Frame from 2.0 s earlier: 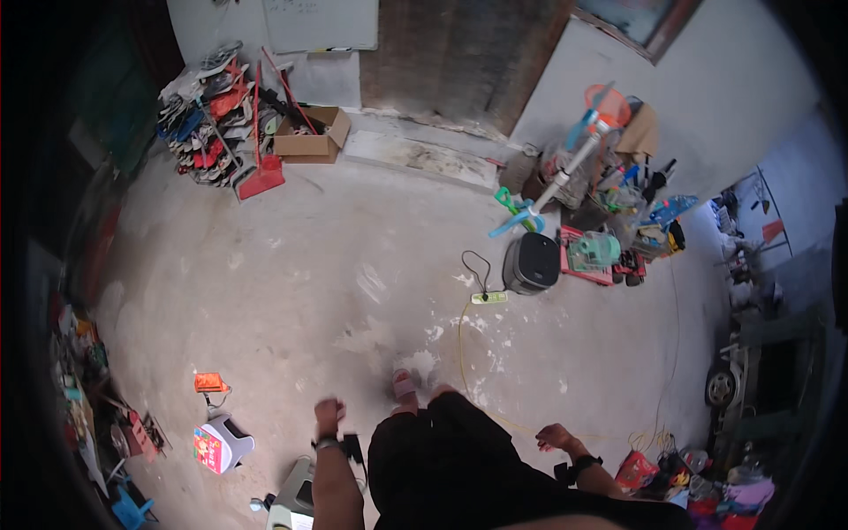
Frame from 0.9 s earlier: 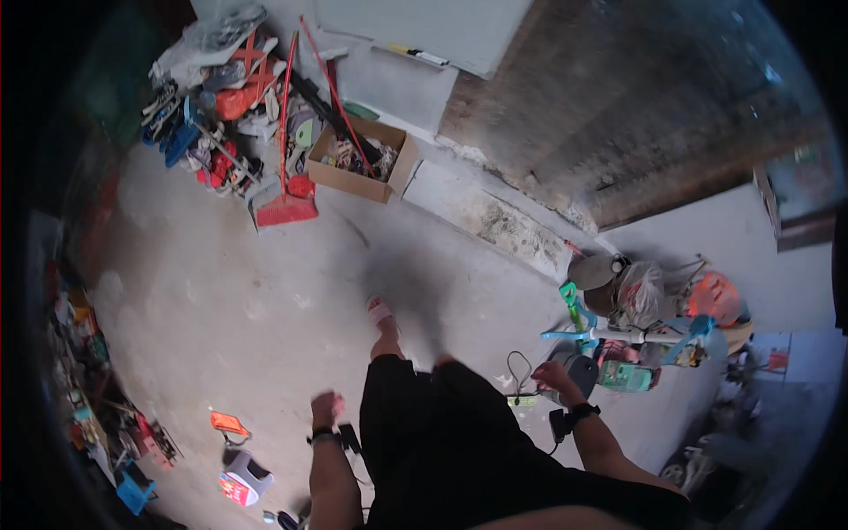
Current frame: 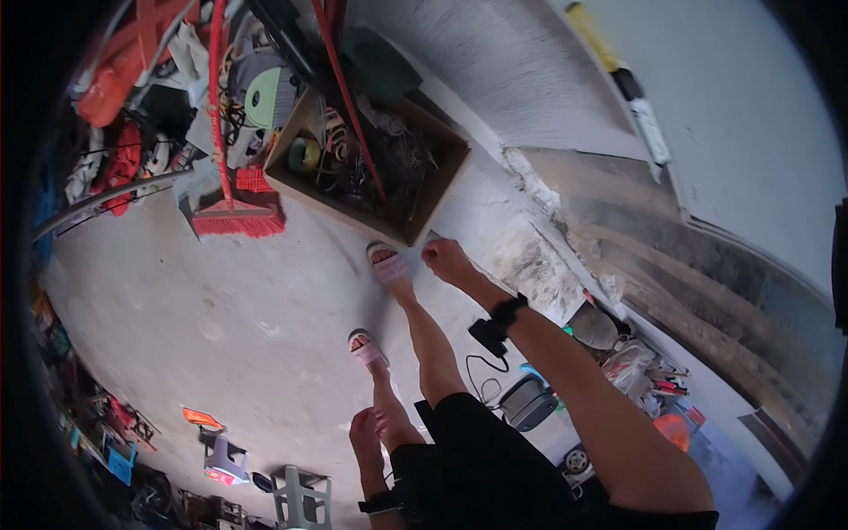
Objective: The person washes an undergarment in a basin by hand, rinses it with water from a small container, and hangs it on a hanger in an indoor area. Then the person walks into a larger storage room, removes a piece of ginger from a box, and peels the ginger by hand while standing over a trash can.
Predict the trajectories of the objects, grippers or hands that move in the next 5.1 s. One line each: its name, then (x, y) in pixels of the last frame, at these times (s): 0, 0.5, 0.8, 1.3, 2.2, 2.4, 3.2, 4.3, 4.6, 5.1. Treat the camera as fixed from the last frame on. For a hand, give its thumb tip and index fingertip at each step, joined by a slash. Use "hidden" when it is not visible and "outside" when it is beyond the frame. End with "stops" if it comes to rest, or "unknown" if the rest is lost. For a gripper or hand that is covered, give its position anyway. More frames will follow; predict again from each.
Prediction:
garlic bulb with dry roots: hidden hidden hidden hidden (338, 464) outside outside outside outside (139, 522)
left hand: (369, 416)/(371, 412) (389, 398)/(395, 395) (390, 398)/(395, 394) (399, 395)/(402, 392) (345, 490)/(321, 484) outside outside outside outside/(147, 529) (139, 524)/(139, 523)
right hand: (420, 259)/(421, 261) (402, 229)/(401, 224) (398, 222)/(397, 210) (405, 217)/(404, 213) (353, 469)/(334, 451) outside/(333, 518) outside outside (145, 529)/(144, 527) (136, 519)/(135, 518)

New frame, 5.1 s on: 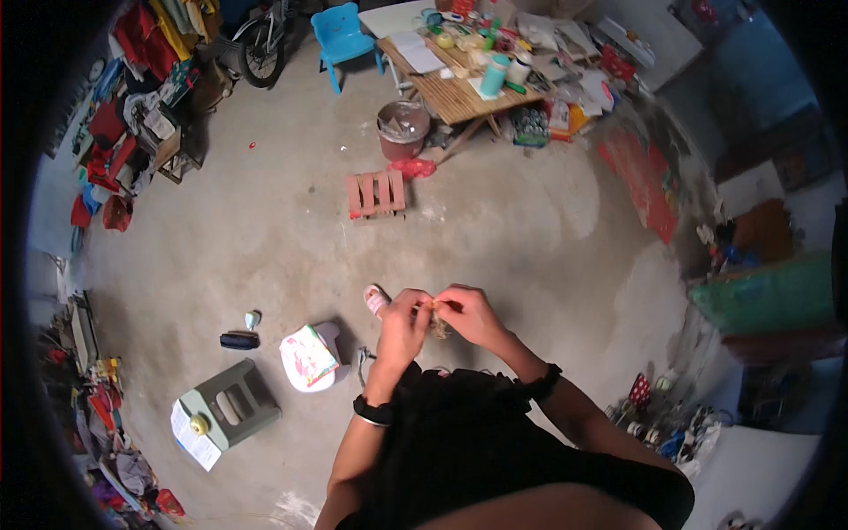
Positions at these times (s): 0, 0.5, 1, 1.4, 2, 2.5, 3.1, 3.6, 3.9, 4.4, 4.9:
garlic bulb with dry roots: (437, 323) (353, 191) (311, 116) (339, 96) (316, 127) (326, 145) (333, 144) (354, 147) (361, 148) (360, 146) (353, 145)
small pink slatted stool: (378, 193) (378, 193) (378, 193) (378, 193) (378, 193) (378, 193) (334, 174) (292, 157) (301, 160) (316, 165) hidden
left hand: (428, 305)/(428, 302) (346, 171)/(347, 169) (313, 97)/(314, 99) (349, 87)/(349, 88) (336, 121)/(336, 123) (370, 167)/(371, 166) (328, 162)/(337, 162) (326, 150)/(335, 151) (318, 155)/(324, 164) (301, 163)/(304, 175) (345, 161)/(346, 159)
right hand: (440, 307)/(440, 303) (359, 174)/(356, 178) (317, 105)/(320, 107) (348, 93)/(349, 101) (327, 131)/(325, 134) (327, 152)/(326, 153) (333, 152)/(334, 151) (355, 154)/(356, 152) (363, 152)/(364, 152) stops

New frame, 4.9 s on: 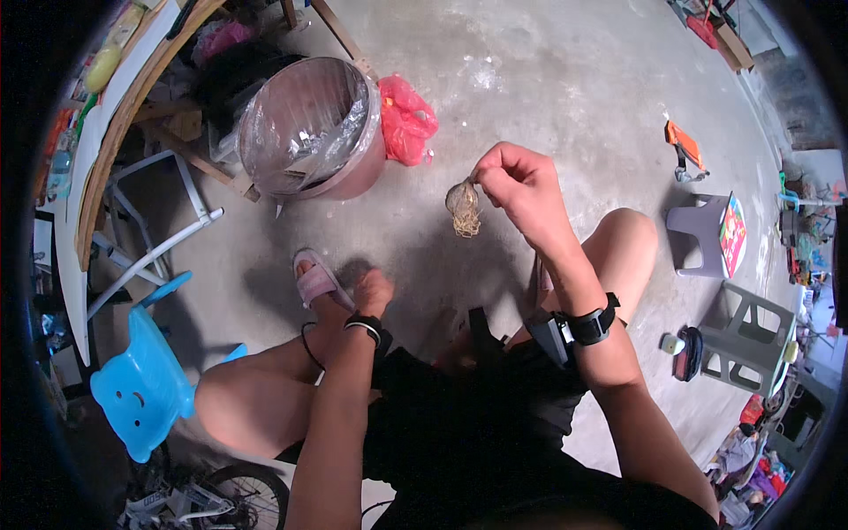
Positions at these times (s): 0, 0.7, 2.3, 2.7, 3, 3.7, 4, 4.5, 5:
garlic bulb with dry roots: (464, 207) (449, 210) (480, 227) (479, 198) (465, 207) (449, 222) (439, 231) (451, 241) (434, 225)
left hand: (396, 279)/(388, 280) (386, 286)/(384, 278) (322, 137)/(319, 116) (170, 102)/(182, 89) (94, 318)/(126, 287) (435, 215)/(435, 205) (431, 222)/(430, 215) (438, 228)/(439, 221) (418, 215)/(417, 207)
right hand: (479, 173)/(484, 181) (471, 179)/(477, 188) (494, 186)/(495, 189) (489, 171)/(496, 175) (467, 179)/(473, 186) (460, 214)/(465, 215) (447, 224)/(455, 221) (447, 214)/(446, 222) (455, 199)/(462, 213)

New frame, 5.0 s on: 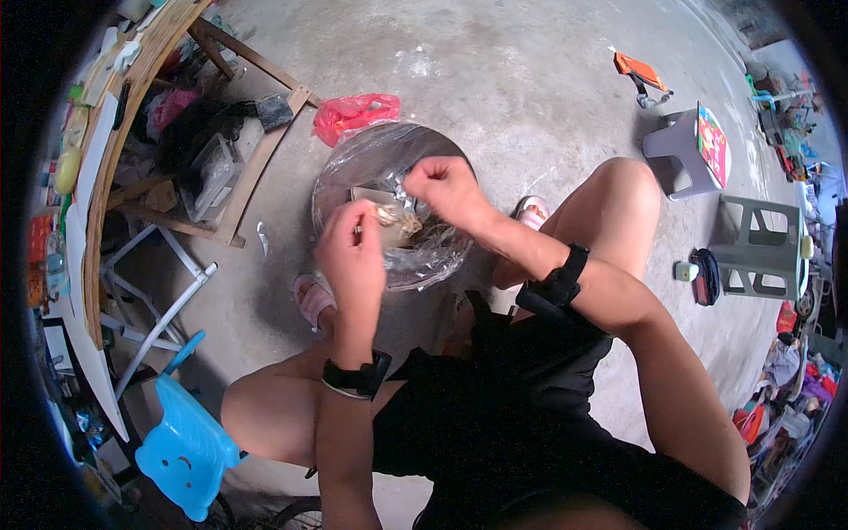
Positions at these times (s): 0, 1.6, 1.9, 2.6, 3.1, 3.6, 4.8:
garlic bulb with dry roots: (390, 216) (396, 235) (399, 233) (394, 226) (381, 217) (390, 213) (393, 219)
left hand: (372, 211)/(369, 204) (384, 219)/(376, 196) (385, 216)/(381, 198) (381, 215)/(379, 205) (368, 213)/(369, 203) (398, 220)/(389, 204) (395, 223)/(386, 211)
right hand: (405, 186)/(416, 197) (401, 212)/(407, 211) (400, 208)/(409, 206) (397, 207)/(405, 207) (401, 208)/(398, 202) (403, 208)/(406, 202) (401, 205)/(402, 210)

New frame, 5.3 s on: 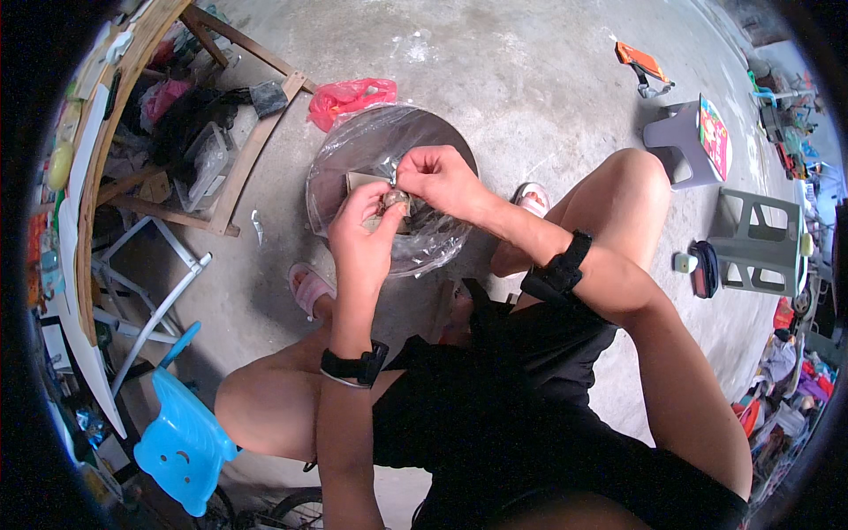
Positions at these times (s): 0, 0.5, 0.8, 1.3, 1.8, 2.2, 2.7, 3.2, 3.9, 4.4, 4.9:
left hand: (396, 207)/(388, 186) (407, 209)/(393, 193) (408, 208)/(395, 195) (401, 208)/(390, 188) (398, 204)/(387, 186) (383, 204)/(377, 181) (388, 213)/(374, 175) (393, 208)/(368, 171) (384, 217)/(355, 178) (386, 219)/(356, 171) (398, 215)/(388, 193)
right hand: (399, 180)/(401, 186) (398, 181)/(403, 191) (399, 180)/(408, 194) (405, 188)/(406, 195) (399, 174)/(404, 188) (407, 179)/(411, 176) (403, 203)/(402, 194) (398, 200)/(405, 192) (413, 185)/(420, 181) (402, 210)/(399, 201) (397, 194)/(402, 196)

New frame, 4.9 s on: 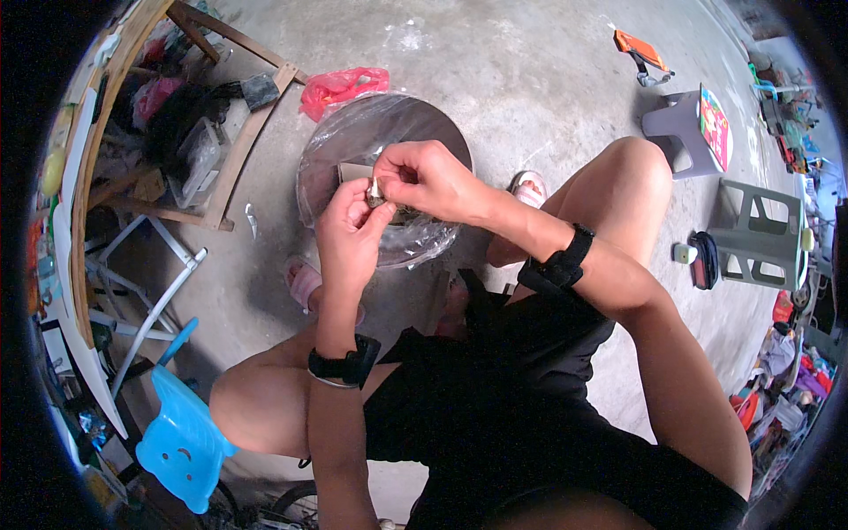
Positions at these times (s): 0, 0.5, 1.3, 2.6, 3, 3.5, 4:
right hand: (387, 184)/(393, 185) (388, 189)/(393, 180) (385, 187)/(393, 181) (399, 176)/(398, 175) (396, 175)/(394, 167) (390, 198)/(395, 190) (395, 199)/(397, 199)

